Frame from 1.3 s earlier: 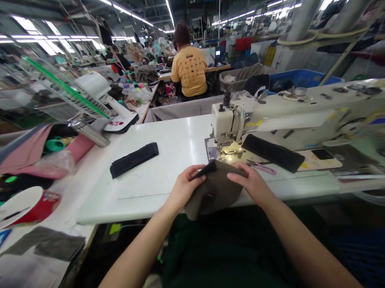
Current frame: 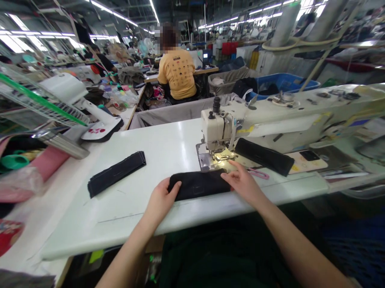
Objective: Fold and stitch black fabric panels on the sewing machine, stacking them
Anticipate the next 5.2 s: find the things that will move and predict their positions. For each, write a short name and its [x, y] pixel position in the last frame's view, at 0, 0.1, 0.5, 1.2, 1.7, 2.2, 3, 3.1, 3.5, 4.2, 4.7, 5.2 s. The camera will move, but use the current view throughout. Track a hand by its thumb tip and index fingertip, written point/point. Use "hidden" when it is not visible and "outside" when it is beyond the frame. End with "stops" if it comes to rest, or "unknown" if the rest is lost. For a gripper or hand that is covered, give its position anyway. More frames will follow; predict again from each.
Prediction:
black fabric panel with olive backing: [200, 185] [201, 184] [199, 185] [200, 183] [200, 183] [200, 187] [202, 188] [201, 188] [201, 189] [201, 188] [202, 186] [196, 173]
left hand: [180, 181]/[180, 185] [182, 183]/[180, 187] [180, 182]/[178, 186] [180, 181]/[178, 185] [181, 181]/[179, 185] [171, 185]/[171, 178] [176, 185]/[173, 177] [175, 185]/[174, 178] [175, 189]/[174, 179] [172, 187]/[175, 172] [198, 191]/[195, 176] [209, 181]/[207, 167]
right hand: [222, 173]/[226, 162] [224, 175]/[229, 162] [224, 183]/[220, 181] [223, 180]/[220, 179] [224, 179]/[220, 179] [224, 180]/[223, 182] [223, 183]/[224, 181] [223, 182]/[224, 181] [224, 183]/[224, 182] [223, 181]/[221, 177] [228, 188]/[218, 183] [216, 190]/[211, 183]

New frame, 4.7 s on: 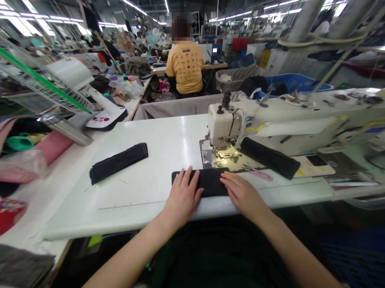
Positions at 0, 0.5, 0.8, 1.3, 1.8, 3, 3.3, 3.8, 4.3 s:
black fabric panel with olive backing: [203, 182] [198, 169] [203, 154] [207, 153] stops
left hand: [198, 187]/[197, 172] [210, 178]/[209, 164] [204, 165]/[214, 155] [211, 164]/[215, 157] [211, 164]/[216, 156] [211, 166]/[216, 161] [211, 166]/[216, 160] [211, 169]/[216, 163] [213, 172]/[218, 167]
right hand: [229, 186]/[220, 181] [217, 188]/[212, 180] [220, 179]/[215, 173] [219, 175]/[215, 169] [219, 174]/[215, 169] stops

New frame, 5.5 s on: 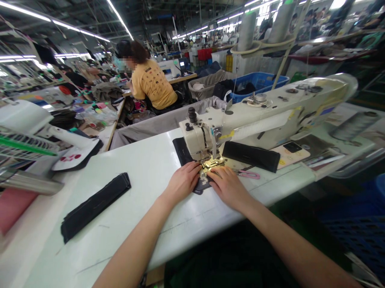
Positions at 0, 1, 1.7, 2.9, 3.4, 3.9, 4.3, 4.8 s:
black fabric panel with olive backing: [187, 159] [184, 155] [180, 188] [181, 186] [181, 185] [182, 187] [182, 186] [181, 180]
left hand: [200, 174]/[204, 167] [193, 169]/[201, 166] [201, 180]/[207, 173] [201, 177]/[206, 172] [204, 195]/[212, 187] [205, 194]/[212, 188] [203, 195]/[212, 187] [198, 186]/[207, 180]
right hand: [211, 182]/[206, 175] [211, 182]/[206, 175] [210, 183]/[205, 179] [209, 181]/[204, 177] [220, 188]/[206, 184] [220, 188]/[208, 184] [219, 187]/[207, 184] [216, 179]/[207, 178]

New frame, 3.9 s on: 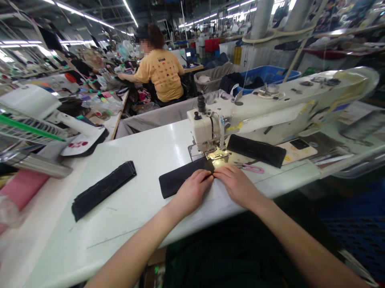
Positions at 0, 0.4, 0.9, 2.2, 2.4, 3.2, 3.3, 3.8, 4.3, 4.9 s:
black fabric panel with olive backing: [186, 177] [186, 176] [184, 170] [180, 162] [180, 162] [177, 164] [178, 165] [178, 166] [177, 166] [181, 164]
left hand: [207, 184]/[215, 179] [206, 185]/[215, 179] [201, 176]/[210, 172] [198, 164]/[206, 158] [198, 164]/[206, 158] [198, 167]/[204, 161] [198, 168]/[203, 162] [199, 168]/[204, 162] [199, 167]/[203, 162] [199, 167]/[206, 160]
right hand: [222, 179]/[210, 175] [222, 179]/[210, 175] [219, 171]/[210, 169] [221, 169]/[211, 165] stops

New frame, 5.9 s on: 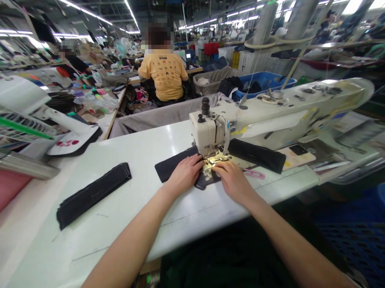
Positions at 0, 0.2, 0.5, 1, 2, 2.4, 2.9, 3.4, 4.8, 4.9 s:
black fabric panel with olive backing: [178, 165] [178, 164] [178, 164] [178, 165] [182, 188] [181, 187] [182, 191] [183, 185] stops
left hand: [198, 170]/[205, 163] [198, 169]/[206, 163] [199, 169]/[206, 162] [198, 170]/[207, 163] [197, 198]/[207, 191] [198, 190]/[208, 184] [206, 190]/[206, 174] [211, 184]/[208, 166] stops
right hand: [221, 174]/[212, 169] [221, 174]/[211, 169] [222, 174]/[211, 169] [222, 174]/[210, 169] [222, 174]/[212, 171] [222, 174]/[212, 171] [215, 181]/[204, 177] [212, 181]/[206, 176] stops

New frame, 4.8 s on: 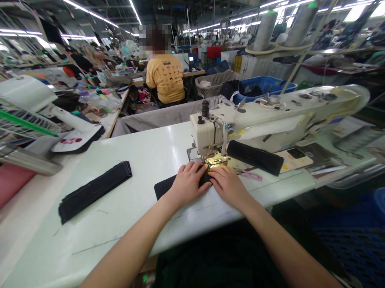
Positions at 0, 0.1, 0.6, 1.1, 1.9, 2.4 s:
right hand: [212, 180]/[207, 176] [213, 179]/[207, 175] [210, 177]/[206, 173] [210, 176]/[207, 174] [213, 180]/[208, 178] [224, 171]/[221, 172]

